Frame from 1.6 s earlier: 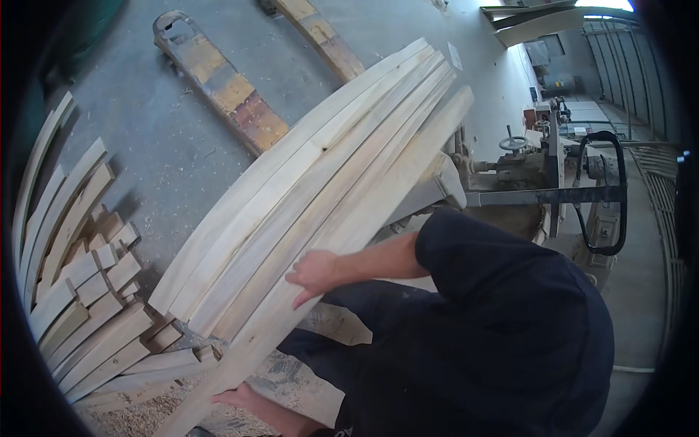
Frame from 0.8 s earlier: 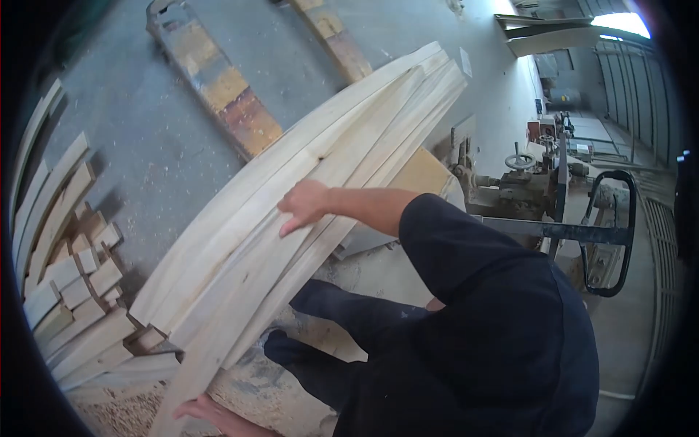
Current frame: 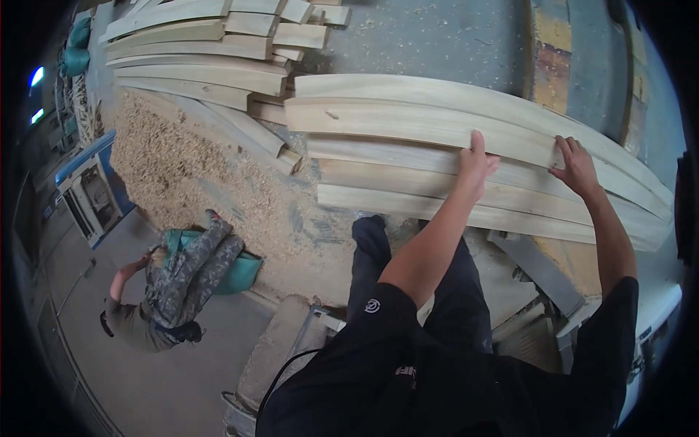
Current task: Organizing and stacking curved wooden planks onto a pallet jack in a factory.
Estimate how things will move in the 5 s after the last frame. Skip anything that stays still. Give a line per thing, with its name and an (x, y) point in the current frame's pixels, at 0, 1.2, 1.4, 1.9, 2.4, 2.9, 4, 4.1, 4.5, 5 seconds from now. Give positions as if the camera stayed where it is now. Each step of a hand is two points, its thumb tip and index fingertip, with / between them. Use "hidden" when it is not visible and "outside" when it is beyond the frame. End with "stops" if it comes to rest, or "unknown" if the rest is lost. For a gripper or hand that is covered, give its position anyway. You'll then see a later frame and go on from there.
curved greyish plank with round knots: (246, 126) (238, 132) (235, 127) (221, 131) (173, 133) (200, 170) (280, 265) (322, 287) (452, 257) (569, 146)
left hand: (475, 131)/(487, 144) (269, 156)/(276, 157) (279, 149)/(283, 155) (271, 159)/(280, 159) (213, 152)/(216, 149) (360, 227)/(360, 213) (246, 173)/(239, 156) (246, 167)/(239, 154) (272, 163)/(261, 147) (427, 123)/(406, 101)
right hand: (555, 170)/(558, 139) (358, 240)/(360, 230) (335, 236)/(340, 226) (341, 242)/(346, 234) (333, 248)/(337, 236) (320, 222)/(318, 174) (421, 372)/(437, 363) (439, 372)/(456, 367) (568, 302)/(585, 292) (621, 168)/(629, 160)

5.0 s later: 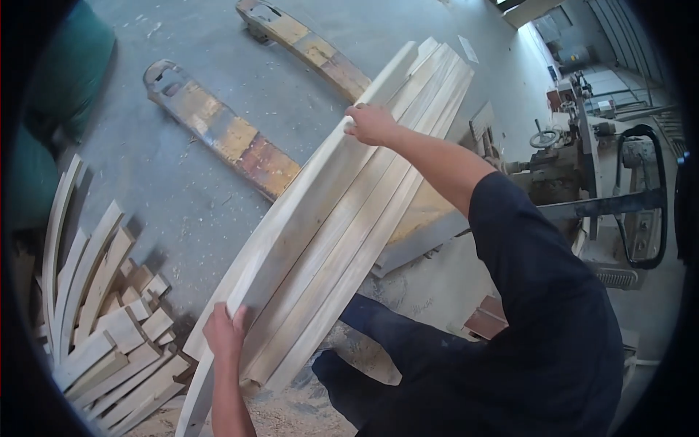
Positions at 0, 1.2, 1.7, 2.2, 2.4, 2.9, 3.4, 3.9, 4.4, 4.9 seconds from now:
curved greyish plank with round knots: (300, 208) (267, 176) (267, 196) (277, 193) (275, 197) (250, 209) stops
left hand: (244, 308)/(225, 311) (258, 164)/(248, 166) (246, 193)/(246, 211) (253, 198)/(252, 213) (253, 199)/(250, 209) (276, 248)/(267, 243) (295, 407)/(298, 407) (308, 432)/(299, 425) (306, 426)/(300, 421) (261, 427)/(258, 426)
right hand: (354, 135)/(353, 120) (349, 170)/(358, 147) (351, 168)/(360, 146) (353, 167)/(362, 146) (353, 168)/(361, 146) (356, 163)/(363, 143) (356, 231)/(360, 213) (289, 408)/(305, 405) (334, 406)/(324, 392) (333, 420)/(329, 400)

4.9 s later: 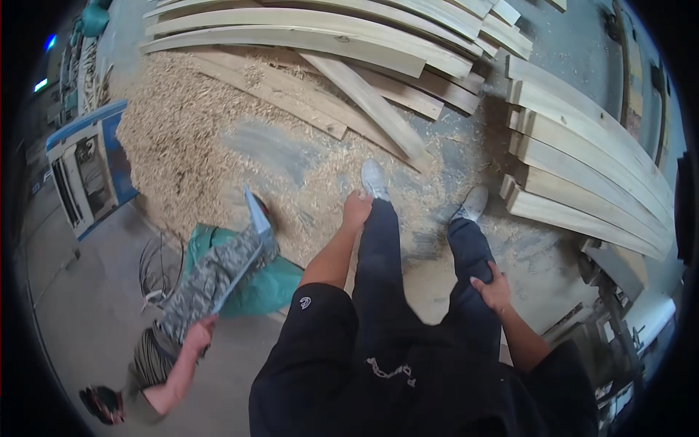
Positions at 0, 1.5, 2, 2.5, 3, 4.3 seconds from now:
curved yellowish plank: (273, 93) (235, 118) (265, 137) (338, 196) (356, 168) (553, 225)
left hand: (370, 195)/(360, 191) (298, 161)/(285, 161) (351, 211)/(367, 183) (498, 308)/(510, 286) (391, 214)/(397, 216) (385, 191)/(383, 182)
right hand: (474, 281)/(492, 262) (463, 276)/(469, 272) (488, 272)/(493, 264) (446, 222)/(442, 190) (475, 260)/(500, 221) (492, 217)/(519, 200)

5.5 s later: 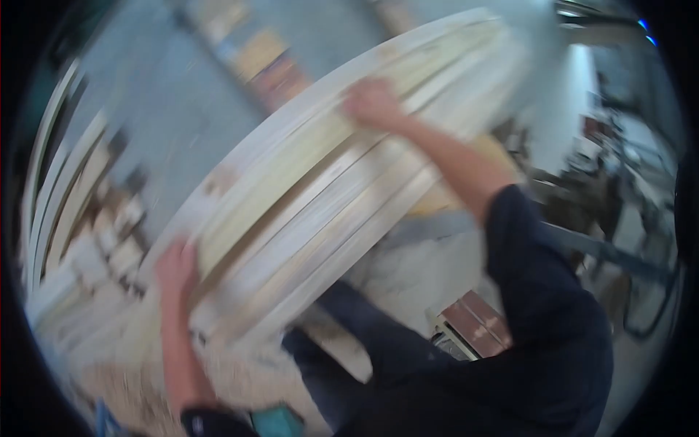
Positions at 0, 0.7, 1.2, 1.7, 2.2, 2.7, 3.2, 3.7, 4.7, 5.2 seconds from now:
curved yellowish plank: (295, 164) (262, 187) (238, 211) stops
curved cream plank: (113, 326) (113, 326) (113, 326) (113, 326) (127, 310) (147, 342) (143, 341) (149, 345) (239, 327) (312, 160)
left hand: (191, 247)/(188, 245) (293, 147)/(282, 155) (264, 282)/(258, 275) (188, 333)/(202, 340) (140, 305)/(155, 292) (160, 344)/(177, 336) (158, 341)/(175, 335) (161, 347)/(176, 336) (143, 361)/(126, 344) (178, 280)/(165, 280)
right hand: (347, 111)/(354, 100) (334, 119)/(329, 107) (333, 146)/(320, 119) (261, 257)/(258, 225) (213, 307)/(220, 271) (159, 288)/(150, 271) (152, 272)/(150, 258) (144, 287)/(138, 270) (272, 388)/(289, 365) (421, 87)/(440, 67)

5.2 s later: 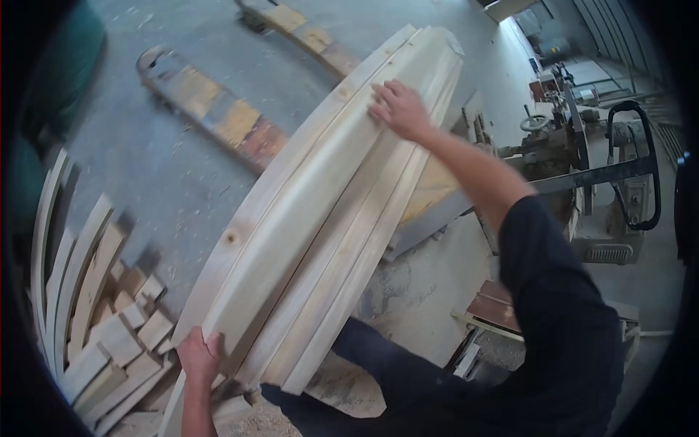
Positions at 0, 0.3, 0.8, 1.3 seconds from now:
curved cream plank: (306, 202) (282, 151) (325, 114) (273, 171)
left hand: (217, 330)/(203, 337) (237, 204)/(225, 220) (295, 132)/(281, 145) (303, 128)/(290, 127)
right hand: (374, 115)/(383, 94) (336, 162)/(351, 145) (330, 178)/(346, 155) (340, 173)/(354, 151)

